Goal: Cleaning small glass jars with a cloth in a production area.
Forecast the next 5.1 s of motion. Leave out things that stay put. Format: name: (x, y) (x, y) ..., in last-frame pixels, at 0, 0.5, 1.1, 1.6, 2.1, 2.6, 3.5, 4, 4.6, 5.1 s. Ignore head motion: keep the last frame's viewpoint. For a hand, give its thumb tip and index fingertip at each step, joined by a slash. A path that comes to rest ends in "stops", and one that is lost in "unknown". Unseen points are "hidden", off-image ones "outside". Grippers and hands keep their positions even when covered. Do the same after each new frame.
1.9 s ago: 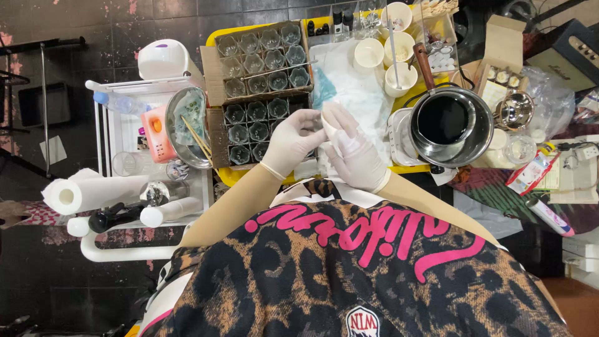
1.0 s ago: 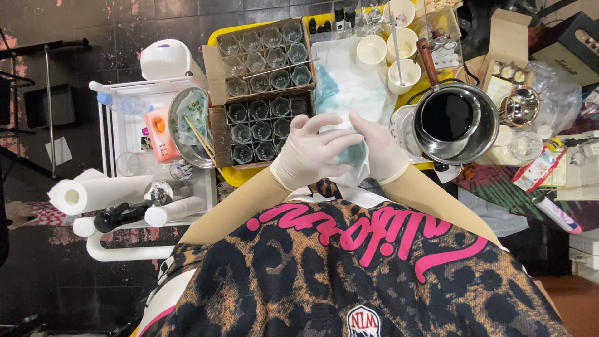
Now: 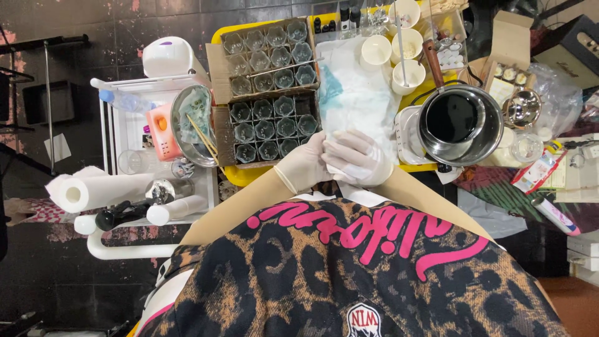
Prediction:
white cloth with blue stains: (337, 157) (354, 135) (361, 147) (360, 147) (360, 147) (337, 143) (365, 122) (345, 152) (356, 123) (355, 116)
small glass jar: (310, 112) (299, 102) (312, 99) stops
small glass jar: (307, 124) (307, 124) (307, 124) (307, 124) (305, 117) (315, 125) (323, 120) (323, 144) (328, 121) (352, 143)
left hand: (326, 131)/(340, 139) (308, 108)/(294, 88) (316, 111)/(301, 97) (316, 132)/(295, 119) (312, 124)/(289, 118) (311, 133)/(306, 124) (333, 135)/(322, 108) (328, 142)/(333, 129) (339, 138)/(332, 117) (359, 161)/(356, 128)
right hand: (335, 173)/(326, 156) (370, 118)/(362, 111) (376, 133)/(362, 130) (371, 134)/(358, 130) (374, 131)/(358, 129) (366, 113)/(336, 111) (384, 107)/(372, 104) (343, 160)/(330, 140) (366, 128)/(353, 105) (381, 106)/(345, 99)

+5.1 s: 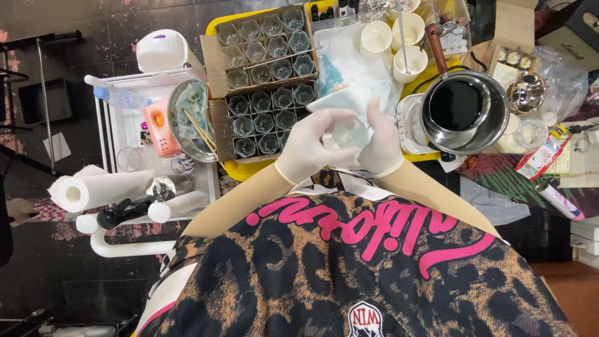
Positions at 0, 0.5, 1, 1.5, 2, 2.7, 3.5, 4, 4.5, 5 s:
white cloth with blue stains: (351, 105) (359, 162) (366, 108) (333, 126) (352, 134) (362, 132) (355, 137) (345, 133) (348, 114) (357, 129)
small glass jar: (348, 134) (359, 142) (339, 130) (326, 119) (313, 109) (301, 113) stops
small glass jar: (308, 135) (308, 135) (308, 135) (308, 135) (308, 135) (308, 135) (311, 134) (312, 132) (339, 128) (330, 121)
left hand: (355, 152)/(352, 118) (356, 160)/(365, 131) (352, 150)/(339, 122) (319, 129)/(345, 122) (316, 116)/(315, 97) (314, 125)/(294, 101) (312, 147)/(296, 133) (325, 143)/(310, 124) (345, 149)/(332, 104) (337, 137)/(301, 75)
right hand: (378, 94)/(341, 87) (370, 103)/(346, 113) (397, 86)/(369, 86) (338, 158)/(324, 142) (370, 123)/(360, 114) (380, 127)/(372, 117) (389, 118)/(364, 105) (382, 112)/(354, 100) (367, 108)/(335, 115) (353, 137)/(341, 107)

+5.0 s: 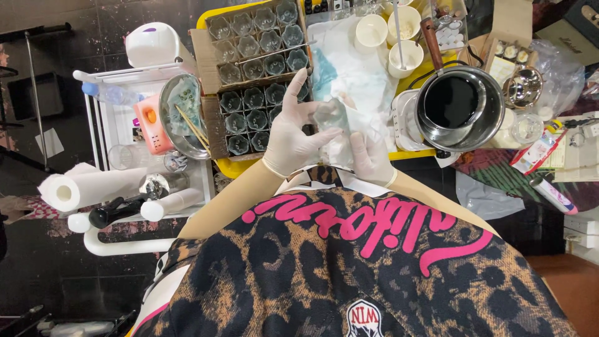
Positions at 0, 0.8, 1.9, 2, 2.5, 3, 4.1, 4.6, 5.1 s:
white cloth with blue stains: (358, 126) (356, 121) (368, 112) (362, 115) (353, 156) (350, 139) (330, 150) (331, 145) (330, 157)
small glass jar: (330, 118) (330, 125) (325, 119) (330, 129) (343, 132) (297, 133) (327, 134) stops
left hand: (337, 134)/(300, 71) (334, 147)/(310, 79) (327, 139)/(326, 96) (338, 152)/(338, 111) (343, 148)/(345, 110) (304, 144)/(294, 121) (324, 131)/(332, 105) (303, 118)/(322, 90) (317, 137)/(319, 84)
right hand: (354, 135)/(341, 104) (361, 117)/(344, 104) (380, 104)/(374, 93) (377, 105)/(362, 92) (372, 107)/(334, 115) (353, 135)/(345, 124) (326, 160)/(297, 145) (326, 145)/(311, 130) (327, 156)/(323, 106)

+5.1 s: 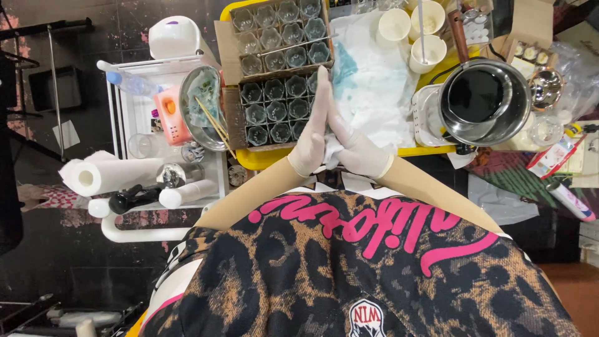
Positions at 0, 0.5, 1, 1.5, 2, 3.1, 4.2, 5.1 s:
white cloth with blue stains: (332, 150) (349, 168) (365, 132) (380, 131) (383, 132) (349, 115) (354, 128) (353, 140)
small glass jar: (296, 86) (296, 86) (296, 86) (296, 86) (304, 80) (327, 101) (327, 110) (365, 127)
left hand: (319, 127)/(323, 75) (354, 181)/(380, 153) (316, 101)/(309, 78) (312, 95)/(292, 87) (311, 91)/(291, 84) (332, 122)/(311, 78) (332, 118)/(311, 87) (358, 148)/(359, 111)
right hand: (329, 149)/(326, 97) (340, 164)/(317, 127) (376, 130)/(363, 93) (390, 129)/(382, 108) (391, 127)/(380, 109) (352, 97)/(334, 93) (357, 130)/(348, 105) (373, 101)/(349, 115)

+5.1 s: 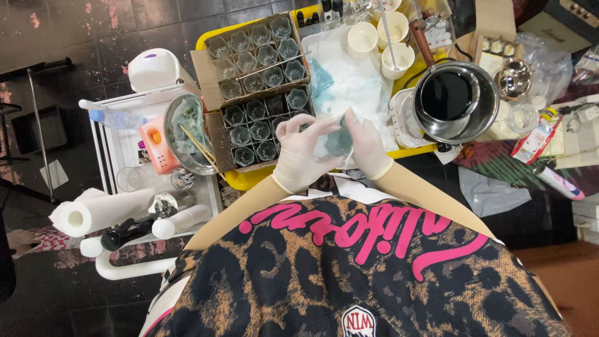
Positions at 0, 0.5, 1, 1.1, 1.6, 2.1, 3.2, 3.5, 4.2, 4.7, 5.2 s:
white cloth with blue stains: (337, 150) (345, 137) (341, 145) (341, 145) (339, 141) (327, 129) (438, 229) (453, 208) (441, 178) (455, 167) (438, 188)
small glass jar: (338, 140) (333, 131) (334, 134) (334, 134) (327, 132) (312, 129) (463, 218) (455, 202) (417, 152) (423, 140) (414, 145)
left hand: (342, 158)/(337, 122) (333, 149)/(323, 118) (340, 148)/(335, 118) (339, 148)/(333, 121) (338, 144)/(323, 118) (324, 132)/(317, 115) (447, 232)/(492, 214) (441, 217)/(468, 186) (404, 153)/(429, 145) (415, 155)/(431, 124) (403, 156)/(419, 126)
right hand: (351, 110)/(330, 125) (348, 126)/(346, 106) (346, 136)/(340, 115) (350, 134)/(344, 111) (353, 116)/(331, 117) (331, 149)/(319, 124) (495, 199)/(467, 190) (485, 196)/(463, 190) (457, 177)/(452, 165) (441, 163)/(470, 139) (434, 182)/(453, 159)

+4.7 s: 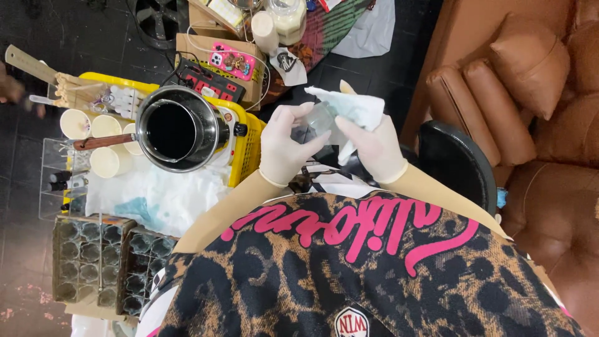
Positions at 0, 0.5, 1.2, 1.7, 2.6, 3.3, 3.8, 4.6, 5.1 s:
white cloth with blue stains: (354, 114) (361, 136) (334, 129) (314, 129) (335, 137) (357, 132) (330, 162) (362, 118) (340, 130)
small glass jar: (317, 121) (317, 130) (306, 139) (290, 143) (314, 142) (335, 140) (320, 156) (338, 113) (296, 128)
left hand: (326, 133)/(309, 108) (318, 143)/(308, 115) (314, 152)/(308, 124) (310, 158)/(275, 102) (331, 153)/(315, 121) (346, 155)/(326, 117) (326, 170)/(326, 136) (348, 124)/(340, 95) (305, 132)/(293, 113)
right hand: (342, 122)/(342, 90) (354, 136)/(348, 111) (344, 117)/(320, 115) (316, 158)/(298, 134) (339, 149)/(326, 122) (372, 121)/(352, 108) (334, 125)/(314, 142) (357, 106)/(352, 114) (332, 116)/(331, 123)

